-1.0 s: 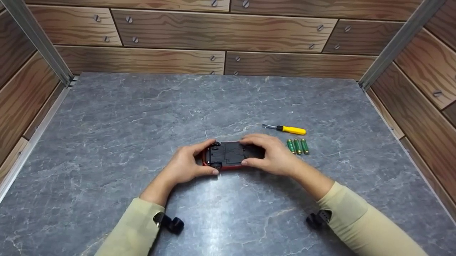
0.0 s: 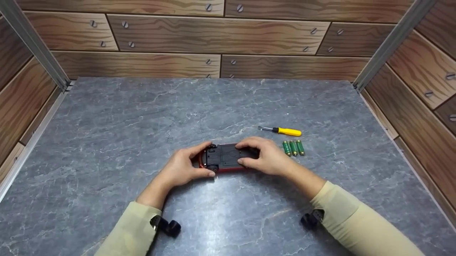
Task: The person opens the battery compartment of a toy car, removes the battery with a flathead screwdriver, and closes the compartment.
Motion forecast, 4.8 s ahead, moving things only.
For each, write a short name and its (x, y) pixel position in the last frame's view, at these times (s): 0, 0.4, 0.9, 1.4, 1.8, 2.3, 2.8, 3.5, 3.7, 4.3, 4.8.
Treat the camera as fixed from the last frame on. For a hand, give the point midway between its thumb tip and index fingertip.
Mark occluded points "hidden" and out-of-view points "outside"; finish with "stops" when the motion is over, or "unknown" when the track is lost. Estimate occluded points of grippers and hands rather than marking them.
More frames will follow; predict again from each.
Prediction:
red toy car: (228, 158) (229, 158) (230, 158) (230, 158) (230, 157) (231, 157) (230, 157) (234, 147) (235, 143) (238, 130) (238, 126)
left hand: (220, 160) (221, 159) (217, 160) (210, 161) (213, 164) (213, 165) (212, 163) (213, 153) (214, 149) (215, 131) (216, 125)
right hand: (244, 157) (243, 156) (258, 153) (261, 158) (262, 161) (262, 161) (261, 161) (268, 152) (271, 148) (276, 134) (275, 129)

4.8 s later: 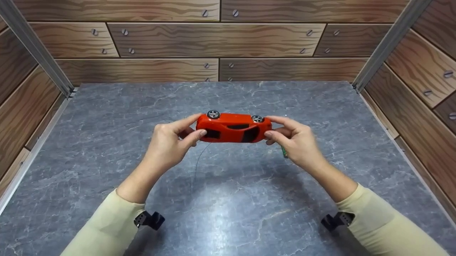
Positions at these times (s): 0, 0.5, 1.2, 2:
red toy car: (234, 128) (229, 133) (225, 142) (225, 141)
left hand: (212, 127) (210, 131) (209, 140) (209, 140)
right hand: (271, 130) (265, 132) (256, 140) (255, 140)

